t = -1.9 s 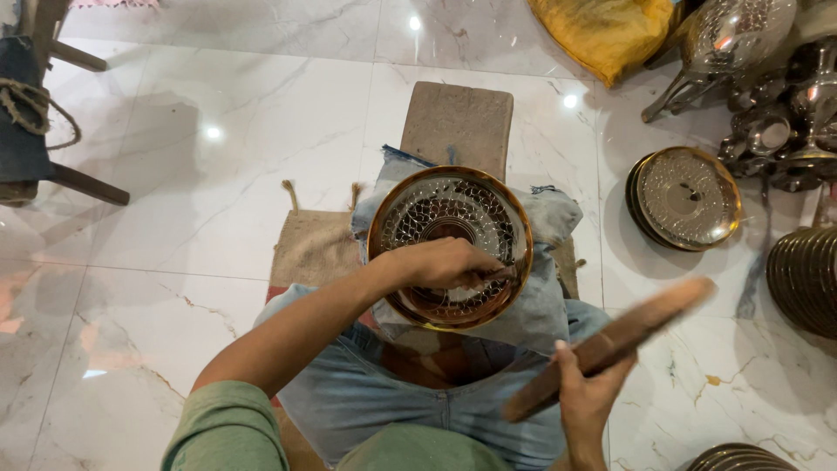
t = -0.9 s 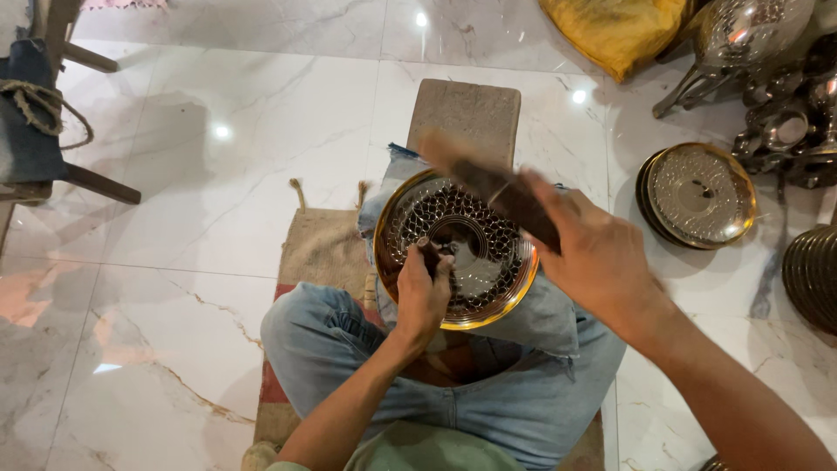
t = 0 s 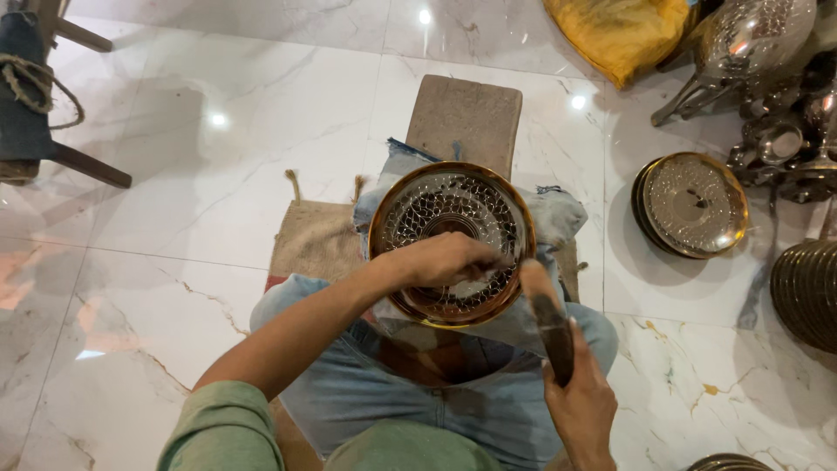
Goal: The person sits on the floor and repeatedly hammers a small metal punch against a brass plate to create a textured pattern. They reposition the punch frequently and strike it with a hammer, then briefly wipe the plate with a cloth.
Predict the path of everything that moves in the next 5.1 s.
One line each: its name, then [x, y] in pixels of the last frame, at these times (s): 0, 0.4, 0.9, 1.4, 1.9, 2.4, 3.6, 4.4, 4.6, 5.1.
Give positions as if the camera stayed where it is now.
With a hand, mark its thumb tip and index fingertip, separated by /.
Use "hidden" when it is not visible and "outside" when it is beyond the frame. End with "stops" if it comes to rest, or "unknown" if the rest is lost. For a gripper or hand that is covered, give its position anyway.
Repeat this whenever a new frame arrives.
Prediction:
small metal punch: [494, 264] [496, 266] [454, 241] [433, 247] [457, 241] [412, 234] [464, 262] [439, 268] [470, 268] [402, 244]
long wooden mallet stick: [555, 334] [583, 319] [551, 215] [538, 203] [559, 240] [548, 264] [555, 264] [569, 284] [567, 315] [539, 272]
left hand: [479, 276]/[508, 262] [473, 280]/[506, 263] [459, 260]/[460, 229] [447, 256]/[432, 235] [462, 260]/[465, 229] [429, 244]/[426, 223] [460, 282]/[470, 260] [443, 277]/[443, 268] [469, 285]/[480, 261] [417, 238]/[411, 227]
right hand: [543, 365]/[577, 321] [550, 335]/[599, 306] [559, 252]/[570, 184] [543, 237]/[557, 168] [561, 275]/[580, 209] [553, 300]/[565, 239] [560, 317]/[558, 254] [565, 296]/[526, 234] [563, 328]/[579, 271] [511, 309]/[556, 270]

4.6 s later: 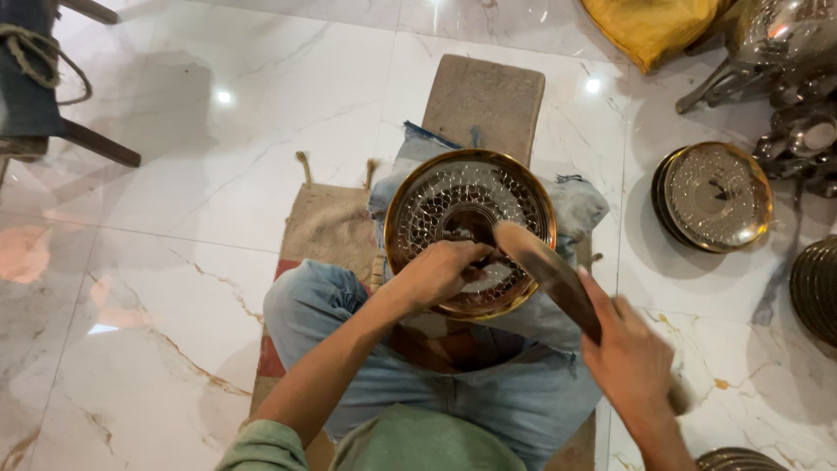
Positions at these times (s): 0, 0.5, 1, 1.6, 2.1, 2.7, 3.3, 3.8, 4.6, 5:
small metal punch: [484, 256] [416, 231] [483, 246] [514, 280] [497, 258] [434, 258] [427, 258] [457, 243] [487, 239] [497, 260]
long wooden mallet stick: [582, 307] [554, 263] [688, 346] [623, 361] [585, 300] [584, 250] [497, 205] [580, 245] [603, 314] [646, 311]
left hand: [483, 274]/[494, 250] [432, 225]/[426, 213] [483, 267]/[499, 237] [492, 290]/[530, 279] [484, 274]/[513, 252] [451, 260]/[440, 256] [451, 257]/[435, 257] [469, 259]/[463, 239] [488, 266]/[491, 245] [484, 282]/[509, 255]
right hand: [577, 319]/[598, 263] [524, 298]/[572, 261] [587, 314]/[679, 300] [578, 364]/[628, 345] [573, 339]/[600, 284] [560, 255]/[476, 205] [508, 243]/[491, 156] [589, 257]/[529, 194] [571, 350]/[626, 305] [589, 322]/[639, 293]

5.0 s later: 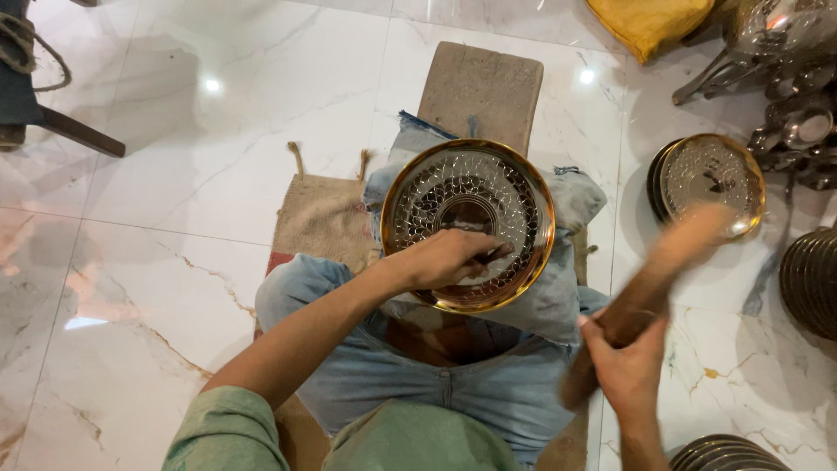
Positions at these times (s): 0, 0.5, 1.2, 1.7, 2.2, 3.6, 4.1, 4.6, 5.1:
small metal punch: [493, 253] [460, 241] [431, 254] [442, 256] [493, 265] [479, 241] [431, 248] [429, 260] [431, 262]
long wooden mallet stick: [641, 304] [587, 268] [563, 231] [604, 253] [590, 292] [587, 260] [544, 230] [570, 249] [575, 242]
left hand: [480, 275]/[505, 248] [461, 261]/[468, 235] [453, 260]/[437, 255] [457, 258]/[444, 251] [479, 279]/[505, 262] [477, 261]/[493, 235] [446, 256]/[434, 249] [448, 258]/[435, 256] [448, 261]/[430, 247]
right hand: [585, 314]/[635, 286] [585, 288]/[561, 221] [555, 231]/[486, 185] [577, 251]/[501, 212] [576, 326]/[604, 267] [581, 312]/[585, 245] [550, 244]/[480, 187] [563, 251]/[497, 205] [547, 246]/[469, 206]

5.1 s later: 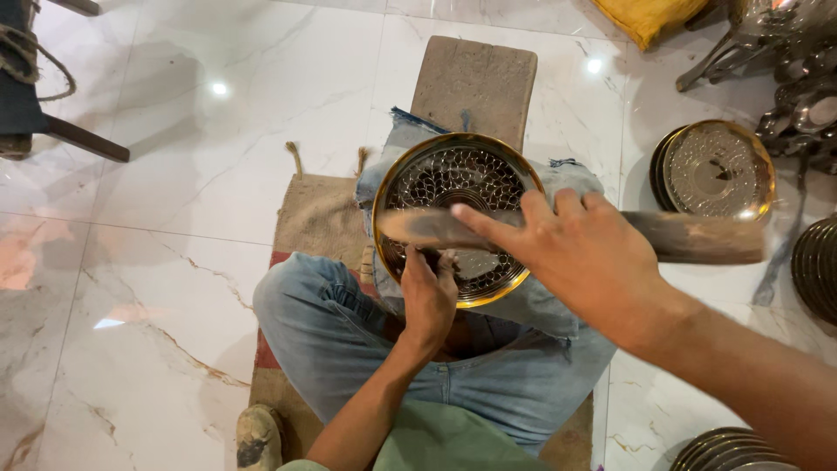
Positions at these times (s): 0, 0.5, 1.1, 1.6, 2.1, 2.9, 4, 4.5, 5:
small metal punch: [429, 258] [470, 239] [506, 275] [404, 205] [415, 196] [494, 224] [482, 222] [511, 246] [510, 254]
long wooden mallet stick: [569, 234] [636, 273] [579, 341] [556, 265] [630, 259] [604, 321] [591, 230] [573, 290] [586, 313]
left hand: [446, 256]/[428, 243] [478, 255]/[478, 235] [490, 289]/[514, 275] [429, 208]/[415, 186] [440, 205]/[430, 193] [490, 251]/[512, 215] [487, 242]/[496, 212] [493, 263]/[520, 240] [491, 268]/[522, 248]
right hand: [542, 239]/[461, 201] [607, 270]/[575, 204] [552, 352]/[607, 327] [520, 295]/[579, 261] [568, 272]/[636, 250] [554, 340]/[599, 317] [597, 270]/[609, 202] [572, 335]/[595, 287] [559, 336]/[612, 306]

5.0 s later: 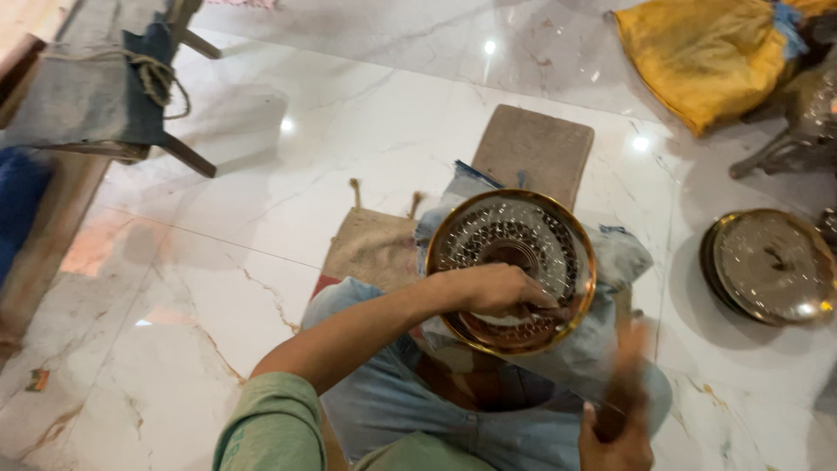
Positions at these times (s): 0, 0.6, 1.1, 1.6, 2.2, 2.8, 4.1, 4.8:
patterned brass plate: [511, 271] [504, 271] [503, 271] [503, 269] [493, 281] [464, 318] [503, 270] [507, 269]
small metal punch: [549, 311] [542, 294] [527, 283] [486, 272] [469, 286] [433, 320] [498, 271] [539, 301]
long wooden mallet stick: [623, 386] [626, 369] [614, 325] [647, 315] [612, 333] [611, 341] [635, 278] [616, 361]
left hand: [528, 322]/[561, 307] [522, 309]/[553, 289] [515, 299]/[545, 281] [497, 281]/[490, 259] [486, 293]/[477, 272] [454, 332]/[442, 310] [502, 289]/[502, 254] [514, 313]/[548, 298]
right hand: [591, 406]/[652, 382] [588, 409]/[653, 378] [608, 370]/[635, 313] [634, 312]/[560, 248] [609, 361]/[641, 315] [572, 290]/[606, 262] [605, 326]/[676, 277] [596, 391]/[638, 366]

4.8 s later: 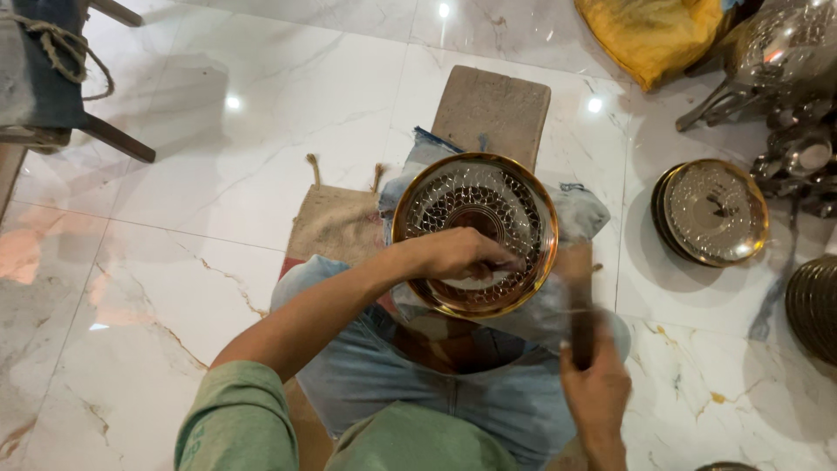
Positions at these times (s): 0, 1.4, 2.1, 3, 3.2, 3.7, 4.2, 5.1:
small metal punch: [507, 264] [454, 237] [483, 245] [496, 246] [489, 246] [453, 242] [424, 270] [501, 275]
long wooden mallet stick: [581, 314] [551, 213] [592, 242] [655, 306] [601, 276] [583, 256] [556, 252] [612, 320]
left hand: [484, 278]/[516, 261] [462, 252]/[457, 234] [477, 263]/[485, 240] [482, 266]/[504, 240] [478, 264]/[500, 237] [458, 257]/[456, 235] [443, 264]/[427, 255] [481, 294]/[511, 272]
right hand: [563, 344]/[601, 316] [563, 245]/[553, 183] [581, 278]/[612, 216] [603, 306]/[673, 285] [576, 295]/[620, 254] [583, 270]/[539, 206] [526, 252]/[452, 211] [578, 344]/[621, 311]

